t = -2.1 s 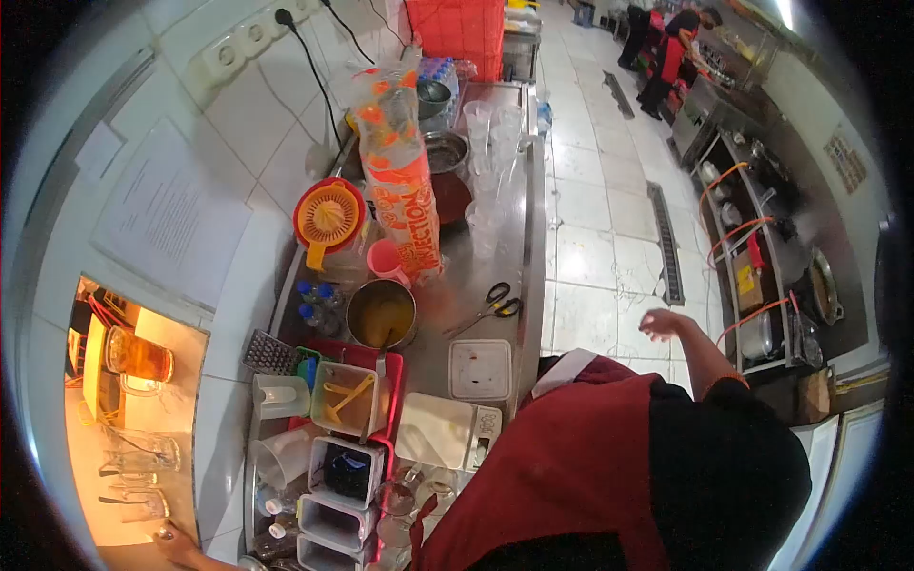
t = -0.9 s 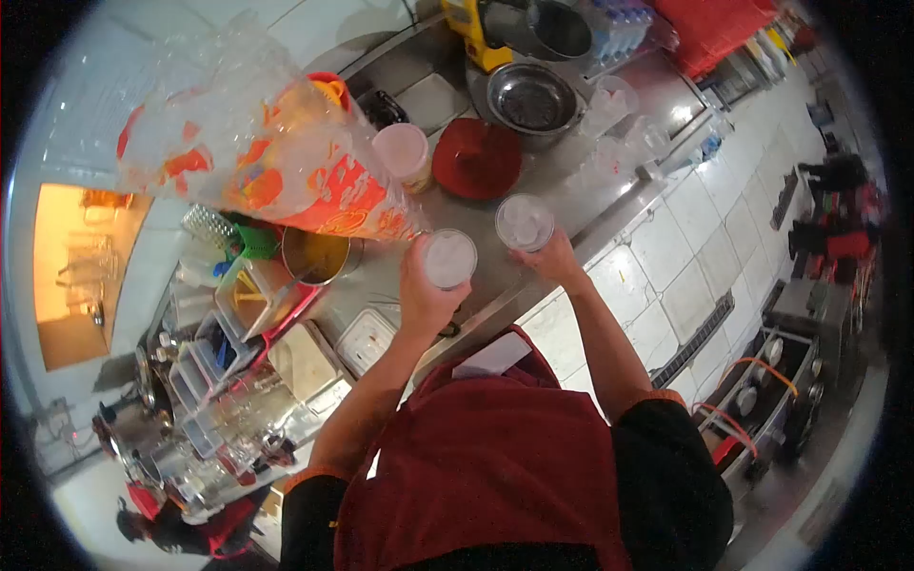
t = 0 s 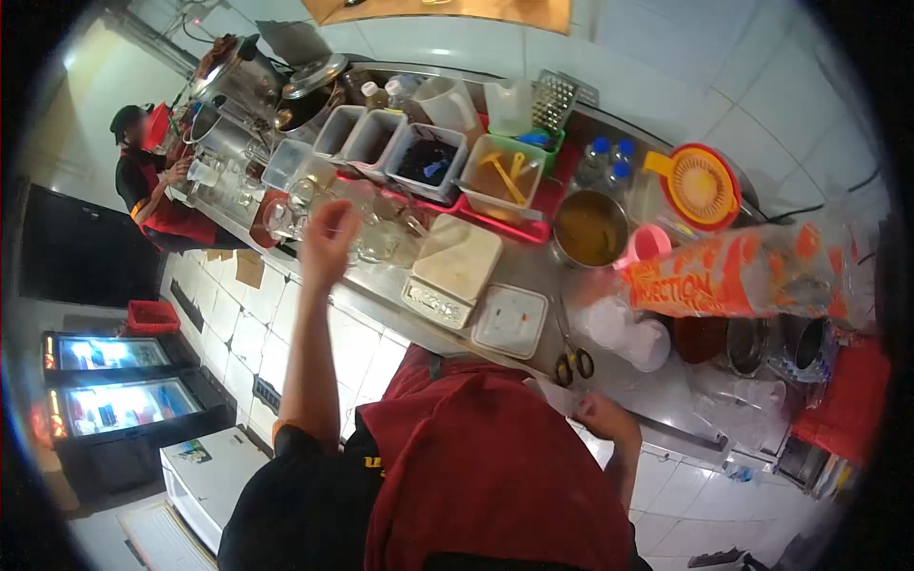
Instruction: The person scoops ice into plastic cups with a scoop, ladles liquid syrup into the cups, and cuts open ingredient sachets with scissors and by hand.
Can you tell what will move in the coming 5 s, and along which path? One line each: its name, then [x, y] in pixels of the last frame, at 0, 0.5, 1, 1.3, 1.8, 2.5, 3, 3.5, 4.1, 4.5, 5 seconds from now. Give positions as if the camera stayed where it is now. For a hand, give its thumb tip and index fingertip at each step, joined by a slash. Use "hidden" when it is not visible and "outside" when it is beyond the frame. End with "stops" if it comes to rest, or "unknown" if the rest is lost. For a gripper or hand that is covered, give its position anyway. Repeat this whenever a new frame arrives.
clear plastic cup with ice: [606, 321] [606, 321] [606, 321] [606, 321] [606, 321] [365, 265] [322, 212] [336, 184] [356, 160] [351, 153] [326, 146]
long steel ladle: hidden hidden hidden hidden hidden hidden [364, 143] [361, 118] [322, 72] [286, 71] [282, 145]
left hand: [359, 218]/[356, 205] [349, 152]/[361, 164] [333, 207]/[352, 213] [369, 295]/[390, 298] [555, 359]/[565, 327] [395, 295]/[363, 230] [299, 219]/[294, 173] [312, 184]/[317, 145] [340, 156]/[337, 126] [338, 158]/[329, 118] [310, 155]/[306, 116]
right hand: [573, 412]/[585, 402] [365, 207]/[378, 193] [339, 144]/[347, 142] [348, 185]/[359, 168] [632, 382]/[664, 375] [430, 230]/[445, 245] [367, 136]/[380, 138] [389, 92]/[394, 108] [345, 34]/[350, 53] [298, 44]/[301, 59] [274, 197]/[265, 182]

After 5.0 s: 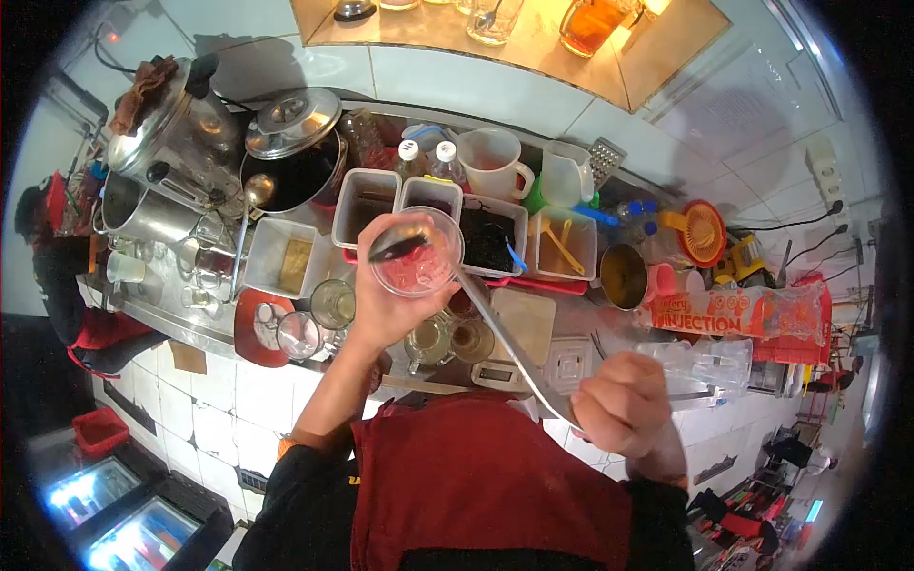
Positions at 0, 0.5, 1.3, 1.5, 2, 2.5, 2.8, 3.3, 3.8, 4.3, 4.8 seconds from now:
clear plastic cup with ice: [416, 254] [387, 312] [671, 419] [694, 393] [685, 354] stops
clear plastic cup with ice: [669, 354] [669, 354] [669, 354] [668, 353] [564, 365] [336, 346] [366, 299] [399, 261] [412, 251] [412, 225] [391, 218]
long steel ladle: [483, 310] [484, 249] hidden hidden hidden hidden [428, 218] [466, 184] [487, 132] [502, 111] [469, 255]
left hand: [453, 291]/[401, 218] [422, 349]/[363, 274] [665, 413]/[677, 367] [670, 377]/[680, 342] [595, 394]/[586, 328] [377, 383]/[301, 290] [376, 342]/[352, 255] [410, 297]/[394, 235] [426, 283]/[412, 224] [438, 258]/[419, 181] [429, 265]/[393, 180]
right hand: [564, 405]/[579, 402] [539, 307]/[540, 303] [663, 439]/[678, 406] [685, 395]/[699, 385] [645, 385]/[643, 383] [383, 255]/[389, 242] [422, 213]/[434, 213] [495, 150]/[495, 169] [528, 76]/[533, 114] [576, 71]/[571, 114] [503, 415]/[525, 381]

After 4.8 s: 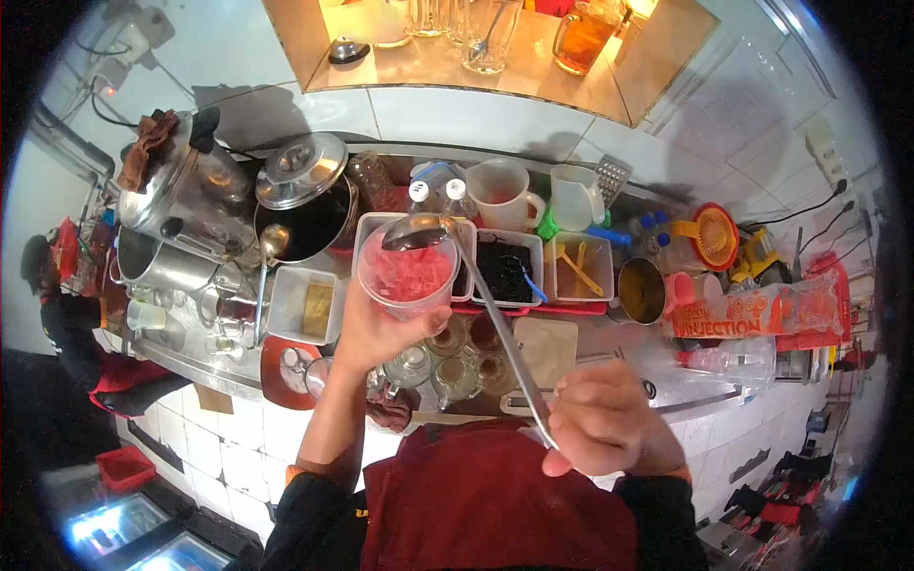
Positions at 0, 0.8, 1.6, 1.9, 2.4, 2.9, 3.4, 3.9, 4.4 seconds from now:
clear plastic cup with ice: [408, 268] [429, 401] [679, 357] stops
clear plastic cup with ice: hidden hidden [750, 376] [764, 387] [704, 417] [399, 401] [419, 342] [429, 333] [429, 317]
long steel ladle: [488, 307] hidden hidden hidden hidden [453, 266] [448, 251] [464, 244] [466, 201]
left hand: [451, 315]/[407, 233] [491, 415]/[476, 343] [698, 378]/[701, 347] [685, 397]/[677, 377] [699, 440]/[703, 390] [433, 432]/[353, 354] [433, 381]/[401, 299] [443, 366]/[416, 299] [449, 348]/[425, 292]
right hand: [532, 454]/[550, 423] [478, 305]/[474, 291] [734, 383]/[750, 381] [750, 386]/[761, 382] [704, 422]/[714, 381] [448, 278]/[469, 279] [454, 258]/[459, 255] [492, 202]/[501, 216] [502, 139]/[519, 167]

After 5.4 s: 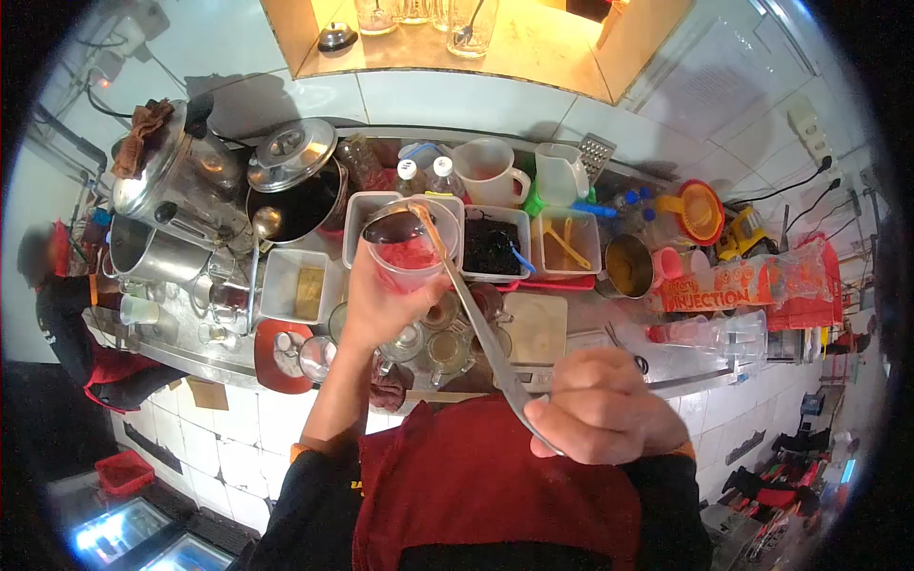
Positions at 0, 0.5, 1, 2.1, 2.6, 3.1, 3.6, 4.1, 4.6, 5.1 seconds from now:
clear plastic cup with ice: [408, 246] [357, 325] [576, 384] [663, 321] stops
clear plastic cup with ice: [743, 349] [743, 349] [743, 349] [745, 389] [475, 401] [392, 326] [383, 315] [413, 310] [427, 280] [426, 250]
long steel ladle: [466, 300] [499, 233] hidden hidden hidden hidden [428, 210] [452, 210] [467, 160] [486, 145]
left hand: [445, 284]/[412, 225] [405, 353]/[354, 294] [580, 409]/[575, 333] [702, 400]/[703, 358] [516, 456]/[479, 373] [400, 365]/[375, 298] [387, 349]/[372, 284] [421, 339]/[409, 294] [442, 309]/[421, 262] [450, 281]/[425, 223]
right hand: [522, 423]/[529, 409] [591, 257]/[576, 257] [568, 314]/[565, 307] [741, 392]/[763, 369] [534, 280]/[545, 232] [429, 247]/[432, 235] [420, 223]/[434, 216] [466, 171]/[470, 185] [490, 94]/[501, 120] [531, 77]/[541, 111]

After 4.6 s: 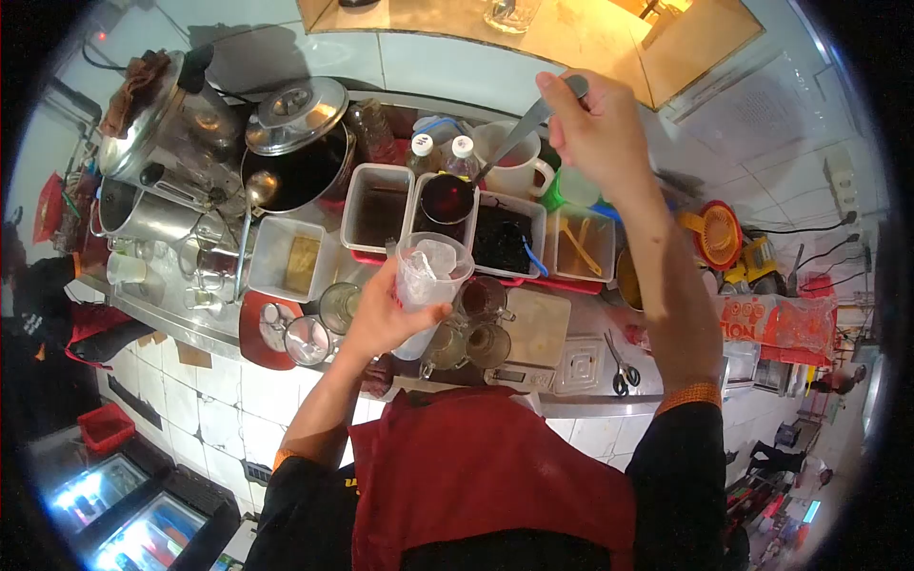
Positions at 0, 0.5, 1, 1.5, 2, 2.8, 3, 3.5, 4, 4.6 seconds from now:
clear plastic cup with ice: [431, 273] [439, 243] [442, 247] [420, 339] [366, 359] [637, 331] [646, 324] stops
clear plastic cup with ice: [738, 349] [738, 349] [738, 349] [738, 349] [738, 349] [738, 349] [740, 345] [754, 415] [561, 416] [439, 342]
long steel ladle: [500, 151] [542, 151] [602, 295] [575, 269] hidden hidden hidden hidden hidden [470, 184]
left hand: [447, 312]/[428, 254] [460, 284]/[439, 214] [468, 292]/[437, 215] [450, 376]/[406, 277] [374, 372]/[357, 368] [638, 339]/[625, 315] [642, 332]/[637, 310] [638, 347]/[629, 315] [572, 470]/[580, 397] [443, 389]/[436, 289]
right hand: [540, 80]/[547, 111] [619, 79]/[618, 121] [591, 380]/[630, 350] [663, 330]/[648, 316] [485, 272]/[487, 252] [739, 368]/[746, 363] [738, 348]/[748, 344] [745, 415]/[755, 385] [609, 453]/[603, 379] [534, 279]/[555, 276]

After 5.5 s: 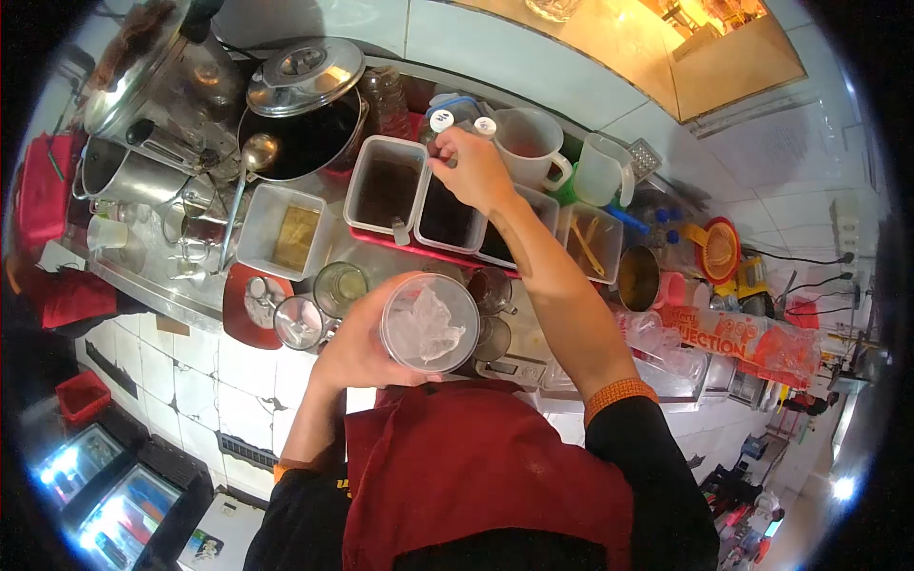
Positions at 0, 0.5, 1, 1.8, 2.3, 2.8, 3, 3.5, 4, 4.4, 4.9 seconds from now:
clear plastic cup with ice: [428, 324] [429, 300] [447, 274] [479, 241] [457, 256] [408, 437] [427, 461] [672, 449] [702, 387] [750, 386] hidden
long steel ladle: [440, 160] [480, 190] [514, 187] [784, 255] [614, 457] [578, 322] hidden hidden hidden hidden hidden
left hand: [431, 379]/[427, 278] [443, 355]/[422, 273] [470, 315]/[446, 261] [499, 286]/[477, 220] [486, 317]/[458, 223] [437, 481]/[398, 363] [456, 497]/[428, 404] [648, 472]/[677, 405] [729, 338]/[727, 329] [729, 278]/[719, 259] [703, 238]/[689, 226]
right hand: [431, 161]/[442, 151] [480, 181]/[483, 179] [541, 147]/[539, 154] [698, 147]/[678, 151] [566, 504]/[586, 508] [560, 258]/[553, 249] [475, 271]/[479, 271] [658, 467]/[684, 428] [687, 388]/[697, 377] [766, 349]/[766, 341] [722, 262]/[733, 250]

